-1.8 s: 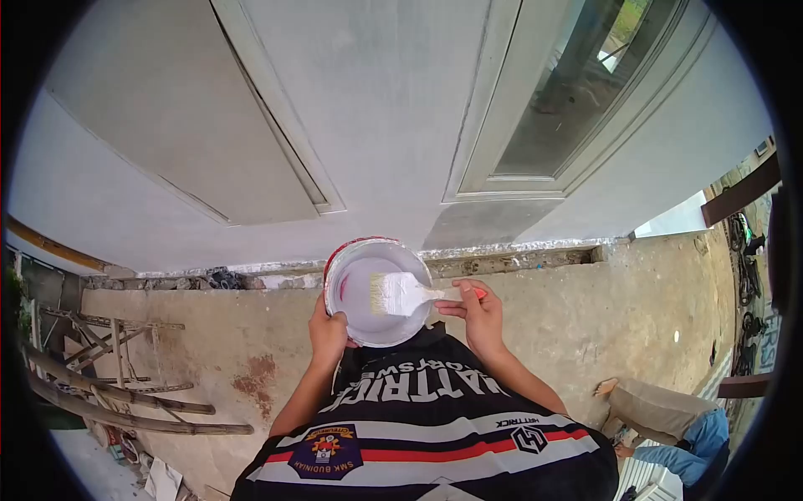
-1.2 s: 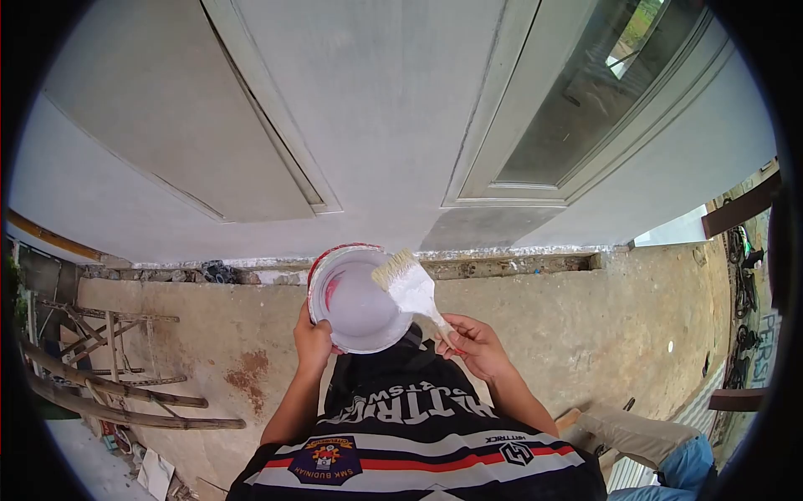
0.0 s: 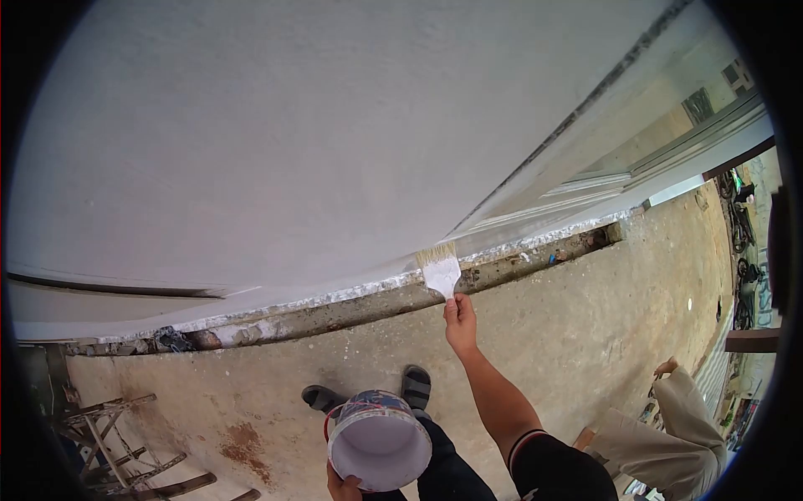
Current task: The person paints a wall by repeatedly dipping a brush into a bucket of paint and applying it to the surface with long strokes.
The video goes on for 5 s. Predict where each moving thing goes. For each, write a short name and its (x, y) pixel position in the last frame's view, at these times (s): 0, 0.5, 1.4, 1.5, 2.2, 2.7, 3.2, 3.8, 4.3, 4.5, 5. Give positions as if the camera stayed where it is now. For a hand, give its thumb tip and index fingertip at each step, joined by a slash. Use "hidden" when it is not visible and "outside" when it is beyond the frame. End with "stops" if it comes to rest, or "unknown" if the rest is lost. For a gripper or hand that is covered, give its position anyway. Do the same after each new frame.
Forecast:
paint bucket with red handle: (379, 443) (383, 435) (385, 449) (381, 452) (392, 450) (395, 444) (393, 439) (380, 431) (376, 428) (376, 428) (370, 424)
wide paintbrush with red tip: (443, 277) (436, 283) (433, 283) (439, 285) (439, 277) (452, 280) (440, 278) (416, 277) (412, 276) (410, 290) (410, 281)
left hand: (358, 479)/(338, 455) (365, 470)/(346, 451) (369, 484)/(349, 464) (365, 488)/(347, 468) (374, 483)/(354, 464) (377, 475)/(358, 457) (376, 471)/(356, 452) (361, 458)/(343, 447) (357, 455)/(338, 445) (358, 456)/(341, 445) (350, 449)/(336, 440)
right hand: (450, 301)/(449, 302) (444, 308)/(443, 308) (440, 308)/(439, 307) (446, 311)/(443, 310) (445, 302)/(444, 301) (457, 306)/(453, 304) (446, 303)/(444, 302) (420, 300)/(418, 301) (418, 297)/(417, 295) (416, 309)/(417, 311) (412, 299)/(412, 302)

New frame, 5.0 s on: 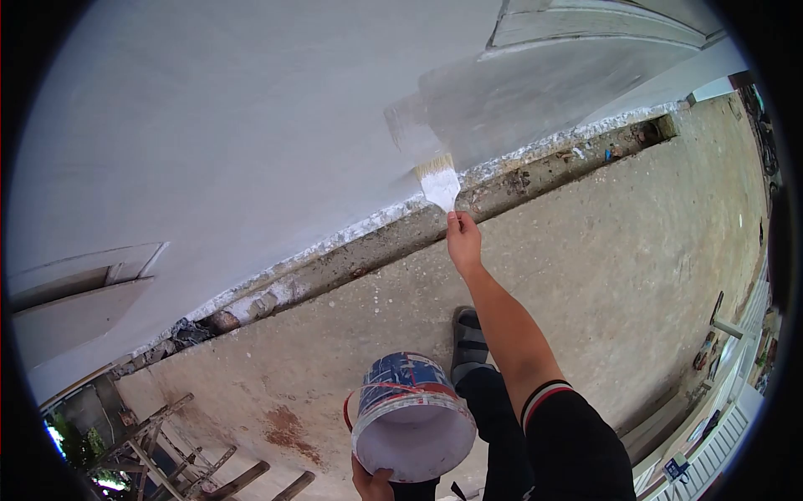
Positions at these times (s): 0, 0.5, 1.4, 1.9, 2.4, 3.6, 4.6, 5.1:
paint bucket with red handle: (412, 420) (407, 381) (422, 381) (412, 391) (401, 465) (411, 472) hidden hidden
wide paintbrush with red tip: (442, 188) (440, 193) (425, 207) (421, 199) (444, 197) (407, 198) hidden hidden
left hand: (385, 467)/(366, 447) (387, 430)/(366, 404) (406, 427)/(380, 402) (391, 439)/(368, 419) outside/(350, 480) outside/(368, 490) unknown
right hand: (451, 214)/(450, 219) (451, 213)/(454, 216) (438, 232)/(439, 235) (432, 227)/(433, 235) (483, 278)/(475, 273) (419, 227)/(422, 241) unknown

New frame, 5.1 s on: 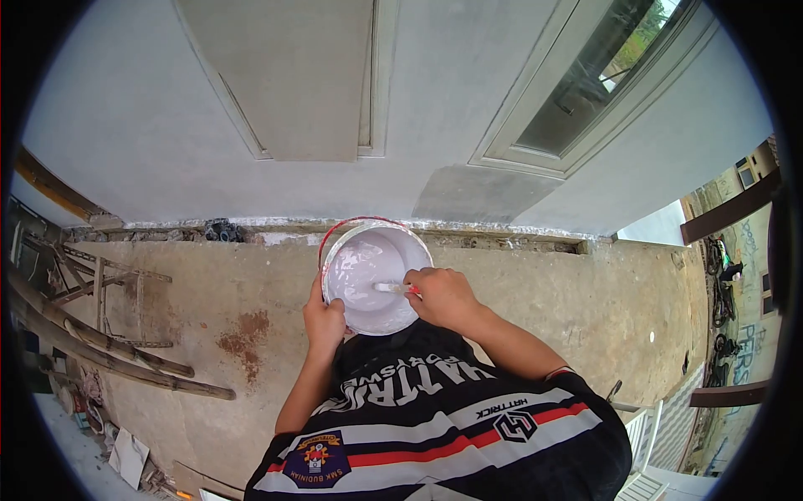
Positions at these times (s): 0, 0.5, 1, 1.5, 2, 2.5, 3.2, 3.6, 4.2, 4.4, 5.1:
paint bucket with red handle: (378, 278) (382, 278) (376, 284) (367, 286) (366, 293) (367, 290) (366, 282) (357, 278) (353, 280) stops
wide paintbrush with red tip: (394, 288) (381, 289) (383, 293) (354, 279) (352, 262) (373, 257) (361, 276) (361, 251) (340, 291) (357, 272) (329, 288)
left hand: (336, 303)/(327, 271) (339, 305)/(327, 270) (334, 309)/(319, 273) (324, 314)/(310, 277) (321, 319)/(310, 282) (323, 320)/(311, 284) (325, 314)/(311, 277) (320, 310)/(305, 275) (314, 311)/(299, 277) (313, 313)/(298, 278) (309, 317)/(294, 282)
right hand: (414, 296)/(413, 287) (403, 301)/(400, 294) (402, 302)/(400, 297) (367, 299)/(357, 285) (370, 290)/(360, 272) (380, 286)/(379, 275) (366, 291)/(368, 280) (371, 271)/(369, 257) (361, 299)/(357, 289) (361, 279)/(360, 267) (346, 292)/(342, 283)

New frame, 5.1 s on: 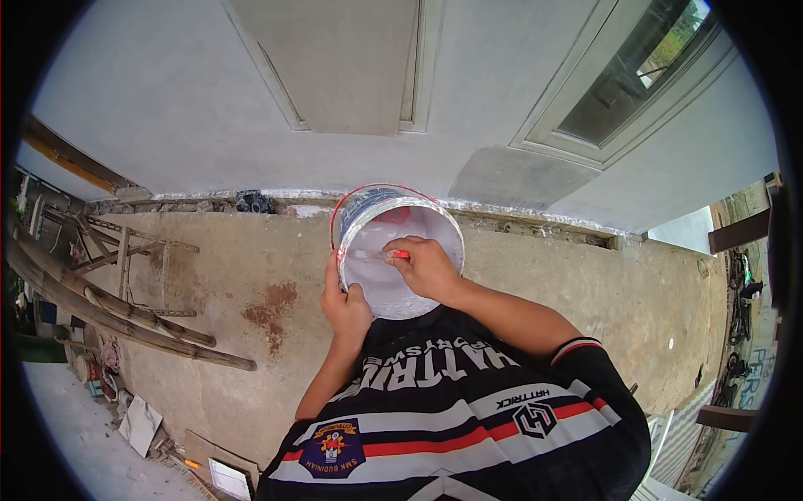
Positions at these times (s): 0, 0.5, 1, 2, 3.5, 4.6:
paint bucket with red handle: (400, 254) (409, 261) (412, 261) (432, 263) (416, 257) (410, 263)
wide paintbrush with red tip: (374, 256) (405, 238) (405, 263) (423, 259) (410, 244) hidden
left hand: (351, 285)/(337, 247) (361, 291)/(350, 252) (364, 295)/(351, 258) (381, 290)/(369, 254) (368, 283)/(354, 249) (363, 287)/(351, 252)
right hand: (392, 261)/(388, 251) (415, 248)/(411, 242) (412, 263)/(408, 253) (428, 263)/(425, 261) (427, 259)/(425, 252) (420, 265)/(417, 258)

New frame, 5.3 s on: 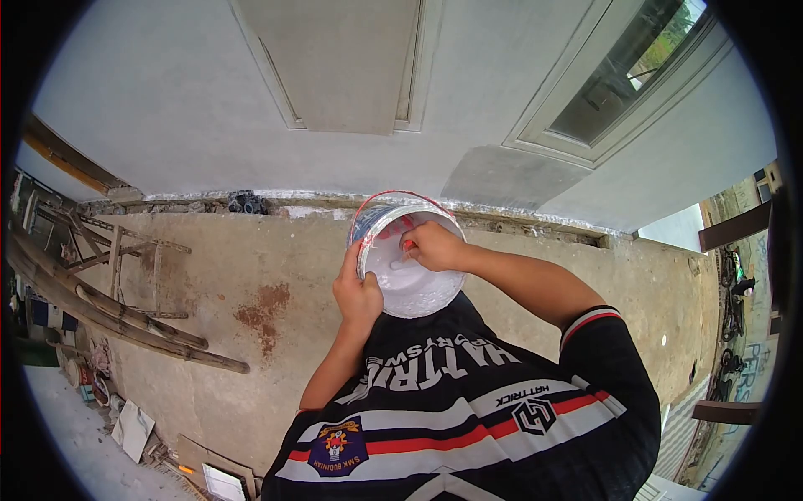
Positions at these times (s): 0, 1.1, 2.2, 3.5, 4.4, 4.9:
paint bucket with red handle: (409, 258) (410, 257) (411, 253) (397, 253) (407, 249) (415, 202)
wide paintbrush with red tip: (404, 257) (414, 239) (416, 234) (470, 166) (446, 247) (452, 191)
left hand: (365, 278)/(359, 244) (368, 279)/(359, 244) (365, 271)/(355, 240) (353, 276)/(341, 247) (359, 264)/(353, 233) (369, 216)/(361, 190)
right hand: (407, 259)/(405, 249) (425, 253)/(419, 248) (435, 234)/(437, 224) (587, 155)/(560, 139) (485, 233)/(479, 231) (478, 187)/(476, 184)

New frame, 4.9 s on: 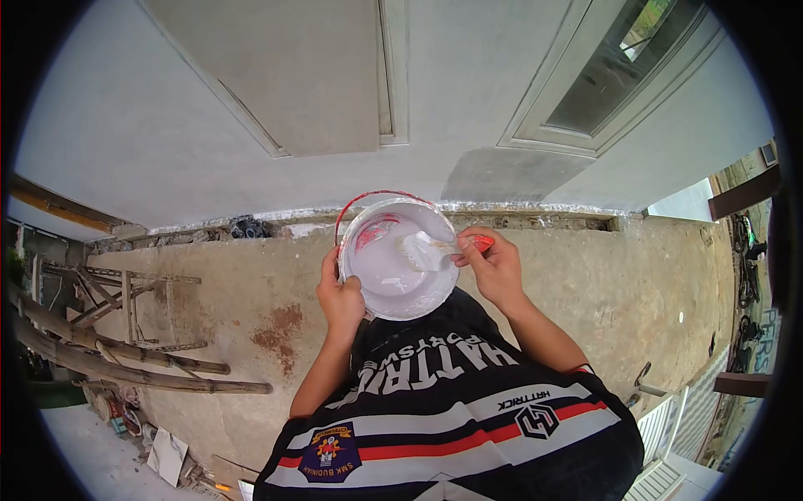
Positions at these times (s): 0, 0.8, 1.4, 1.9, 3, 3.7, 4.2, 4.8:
paint bucket with red handle: (398, 257) (452, 209) (477, 191) (438, 159) (434, 168) (434, 183) (391, 199) (382, 214)
wide paintbrush with red tip: (433, 250) (510, 196) (525, 193) (470, 157) (466, 168) (471, 182) (468, 177) (472, 174)
left hand: (351, 280)/(341, 250) (410, 219)/(400, 193) (440, 189)/(436, 166) (401, 142)/(411, 126) (398, 150)/(408, 135) (411, 167)/(419, 155) (375, 183)/(376, 171) (369, 193)/(370, 184)
right hand: (461, 244)/(460, 238) (536, 198)/(530, 194) (550, 204)/(547, 200) (495, 170)/(495, 169) (500, 188)/(497, 186) (493, 206)/(491, 205) (477, 200)/(475, 196) (469, 187)/(470, 187)

